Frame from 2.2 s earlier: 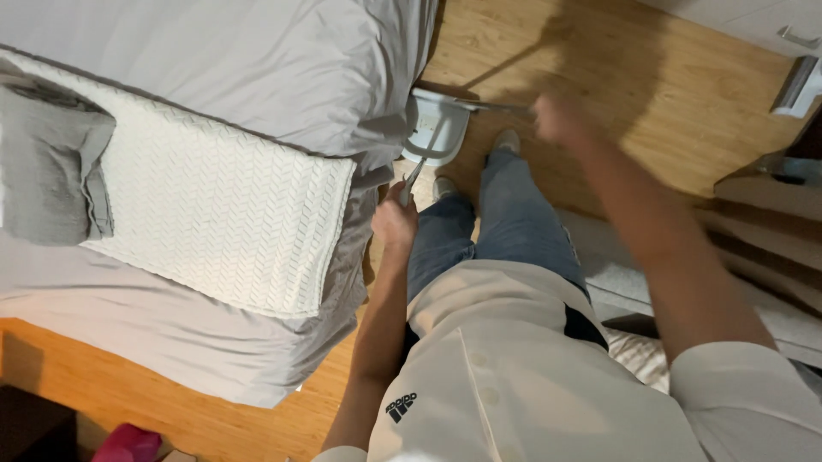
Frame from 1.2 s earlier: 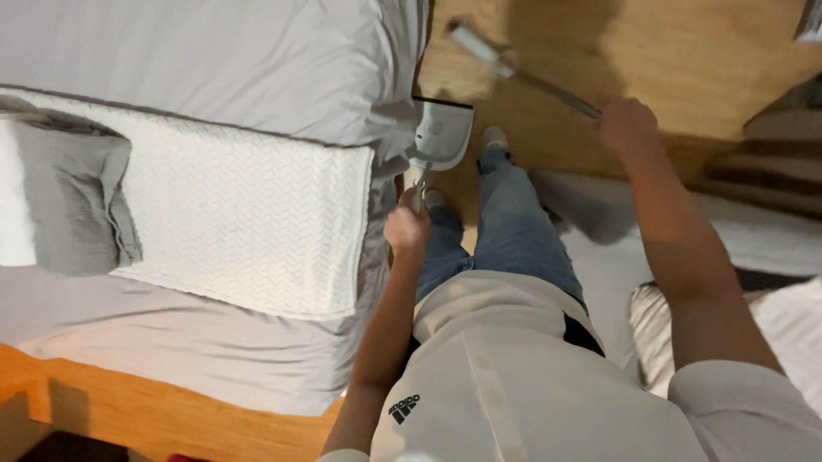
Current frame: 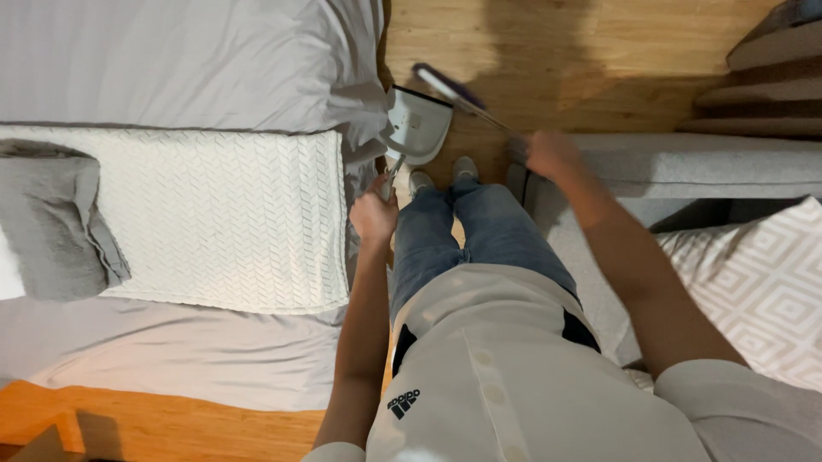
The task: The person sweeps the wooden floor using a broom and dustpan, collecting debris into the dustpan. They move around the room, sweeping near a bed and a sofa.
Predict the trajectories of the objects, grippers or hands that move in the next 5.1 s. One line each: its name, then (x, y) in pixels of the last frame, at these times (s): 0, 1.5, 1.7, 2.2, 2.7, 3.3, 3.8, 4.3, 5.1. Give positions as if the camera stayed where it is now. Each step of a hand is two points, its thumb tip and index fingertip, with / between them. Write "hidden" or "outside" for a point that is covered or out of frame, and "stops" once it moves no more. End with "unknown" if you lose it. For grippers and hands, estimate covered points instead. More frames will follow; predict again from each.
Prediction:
long-handled broom with blue bristles: (465, 103) (455, 104) (475, 46) (449, 103) (435, 131) (409, 127) (421, 99) (439, 127) (465, 136)
pale gray long-handled dustpan: (415, 130) (411, 146) (411, 145) (412, 143) (404, 160) (395, 181) (397, 191) (401, 191) (404, 212)
left hand: (391, 190)/(386, 178) (391, 208)/(384, 195) (394, 208)/(385, 194) (397, 212)/(390, 198) (398, 226)/(390, 215) (396, 253)/(387, 243) (395, 253)/(386, 243) (391, 256)/(384, 243) (381, 275)/(376, 258)
right hand: (537, 151)/(541, 160) (538, 143)/(543, 151) (528, 125)/(532, 127) (533, 112)/(543, 119) (515, 125)/(524, 125) (471, 163)/(474, 168) (497, 151)/(504, 158) (517, 135)/(529, 139) (526, 204)/(533, 212)

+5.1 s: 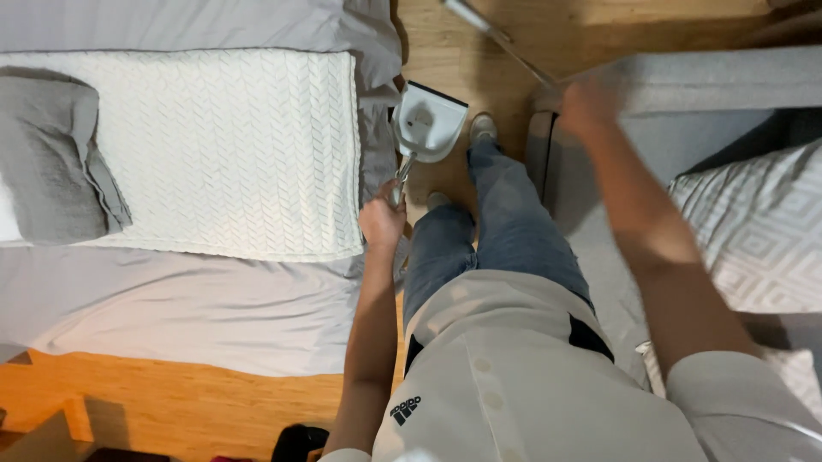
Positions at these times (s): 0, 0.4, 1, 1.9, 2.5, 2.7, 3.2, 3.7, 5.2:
long-handled broom with blue bristles: (496, 36) (466, 108) (498, 113) (523, 132) (526, 153) (480, 170) (505, 160) (507, 121) (447, 143)
pale gray long-handled dustpan: (428, 126) (432, 131) (442, 130) (437, 154) (441, 164) (441, 163) (445, 169) (436, 175) (428, 184)
left hand: (402, 200)/(396, 181) (402, 198)/(400, 181) (398, 197)/(398, 182) (393, 212)/(394, 198) (391, 219)/(396, 205) (389, 217)/(395, 203) (395, 227)/(392, 217) (388, 240)/(389, 225) (420, 257)/(415, 246)
right hand: (564, 114)/(573, 124) (566, 135)/(564, 126) (574, 173)/(575, 167) (541, 218)/(542, 224) (535, 252)/(535, 253) (516, 244)/(517, 249) (520, 243)/(522, 248) (530, 224)/(530, 231) (505, 181)/(511, 191)

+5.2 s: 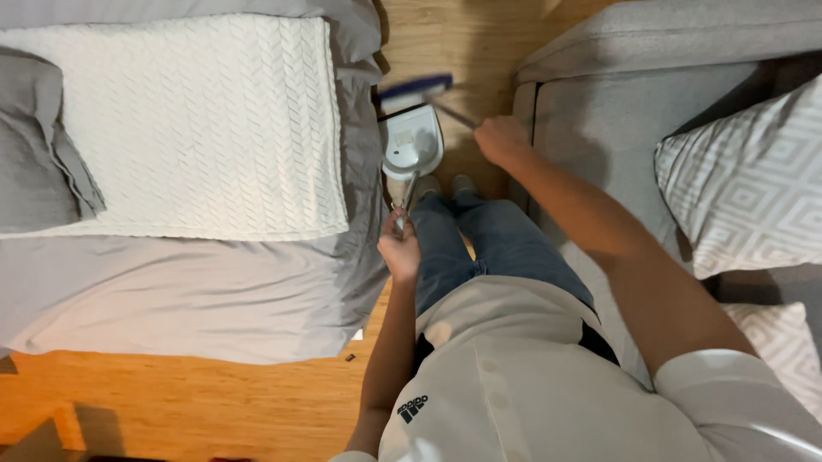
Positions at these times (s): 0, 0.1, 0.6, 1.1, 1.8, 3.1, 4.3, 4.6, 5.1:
long-handled broom with blue bristles: (429, 101) (432, 117) (437, 108) (465, 72) (460, 92) (475, 111) (485, 182) (473, 208) (452, 214)
pale gray long-handled dustpan: (411, 144) (413, 147) (422, 146) (420, 164) (415, 170) (409, 178) (409, 209) (413, 214) (412, 222)
left hand: (406, 222)/(401, 211) (411, 222)/(405, 212) (418, 226)/(412, 217) (400, 247)/(396, 234) (392, 257)/(393, 242) (379, 265)/(380, 251) (372, 273)/(375, 261) (377, 270)/(380, 260) (381, 276)/(383, 264)
right hand: (491, 139)/(497, 149) (508, 125)/(512, 136) (496, 144)/(502, 151) (525, 158)/(527, 163) (522, 170)/(526, 171) (522, 204)/(527, 204) (487, 271)/(490, 272) (528, 268)/(532, 263) (506, 267)/(507, 270)

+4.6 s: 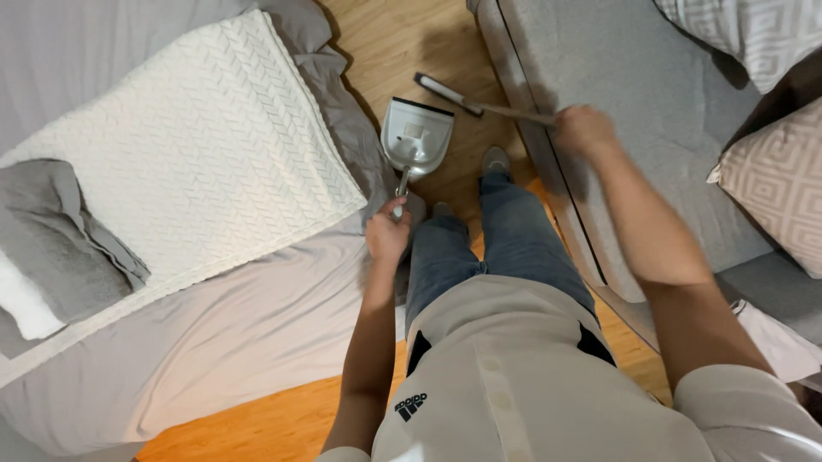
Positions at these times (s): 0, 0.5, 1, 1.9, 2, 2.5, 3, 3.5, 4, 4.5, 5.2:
long-handled broom with blue bristles: (475, 107) (457, 124) (446, 115) (473, 145) (483, 133) (490, 168) (482, 193) (525, 200) (511, 139) (481, 151) (491, 121)
pale gray long-handled dustpan: (416, 137) (419, 145) (419, 153) (425, 176) (428, 175) (436, 179) (439, 185) (441, 187) (444, 184) (445, 180) (454, 179)
left hand: (405, 211)/(404, 201) (411, 214)/(409, 203) (419, 221)/(416, 212) (409, 250)/(411, 239) (411, 251)/(413, 240) (408, 250)/(411, 237) (403, 243)/(410, 233) (403, 245)/(409, 236) (413, 247)/(415, 234) (422, 243)/(423, 230) (442, 240)/(441, 229)
right hand: (560, 140)/(563, 134) (537, 151)/(539, 155) (508, 150)/(512, 154) (554, 213)/(556, 200) (553, 218)/(557, 208) (564, 239)/(566, 228) (523, 263)/(530, 251) (542, 269)/(545, 266) (565, 223)/(567, 216) (558, 196)/(562, 203) (564, 190)/(567, 192)

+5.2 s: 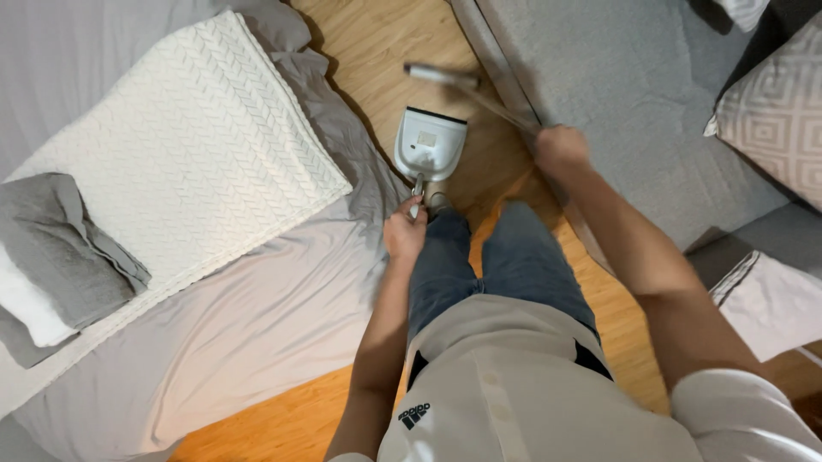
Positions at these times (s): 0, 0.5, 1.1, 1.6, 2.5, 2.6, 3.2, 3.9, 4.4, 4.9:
long-handled broom with blue bristles: (461, 87) (468, 101) (477, 105) (484, 133) (458, 178) (455, 175) (440, 177) (440, 194) (451, 218) (462, 226)
pale gray long-handled dustpan: (428, 146) (447, 142) (460, 162) (466, 176) (448, 215) (446, 216) (444, 233) (439, 242) (448, 257) (455, 273)
left hand: (422, 209)/(421, 199) (438, 206)/(436, 196) (457, 222)/(452, 215) (476, 232)/(471, 224) (475, 275)/(473, 263) (475, 276)/(472, 265) (472, 296)/(471, 282) (472, 306)/(470, 295) (476, 318)/(473, 306) (475, 334)/(475, 324)
right hand: (543, 149)/(547, 151) (556, 122)/(555, 114) (566, 132)/(565, 131) (570, 121)/(570, 107) (537, 185)/(543, 181) (535, 173)/(538, 170) (512, 163)/(515, 157) (507, 171)/(510, 163) (522, 207)/(525, 200) (537, 244)/(543, 239)

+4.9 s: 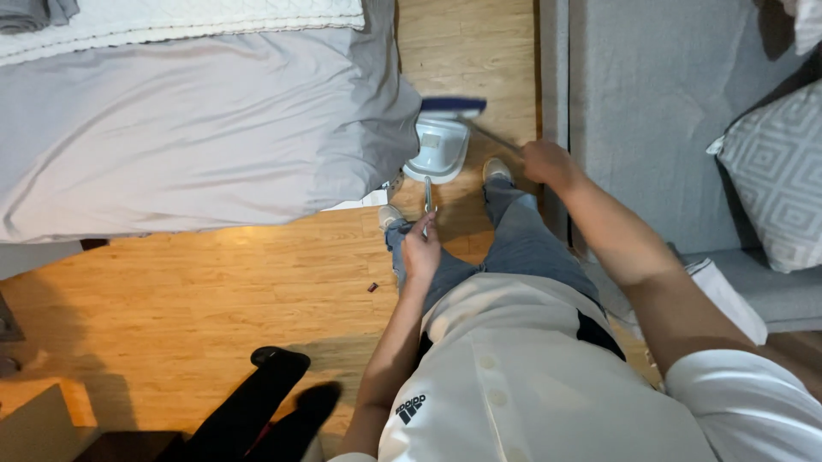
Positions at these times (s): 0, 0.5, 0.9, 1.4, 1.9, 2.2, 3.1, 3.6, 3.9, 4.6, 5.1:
long-handled broom with blue bristles: (461, 118) (458, 100) (465, 134) (465, 165) (471, 178) (486, 166) (469, 212) (486, 205) (485, 231) (525, 250) (522, 265)
pale gray long-handled dustpan: (438, 151) (434, 168) (439, 181) (446, 189) (453, 204) (448, 215) (439, 226) (439, 237) (436, 243) (460, 263) (469, 259)
left hand: (429, 224)/(433, 214) (442, 232)/(445, 219) (444, 222)/(434, 214) (445, 231)/(446, 223) (442, 250)/(445, 246) (440, 270)/(440, 266) (430, 285)/(432, 281) (431, 294)/(432, 292) (426, 290)/(426, 289) (421, 297)/(426, 296) (418, 289)/(425, 291)
right hand: (526, 167)/(533, 166) (511, 171)/(514, 173) (532, 185)/(536, 180) (513, 202)/(513, 198) (514, 229)/(518, 226) (533, 229)/(539, 228) (513, 268)/(518, 261) (509, 277)/(515, 271) (540, 298)/(540, 283) (561, 322)/(562, 315) (537, 339)/(541, 340)

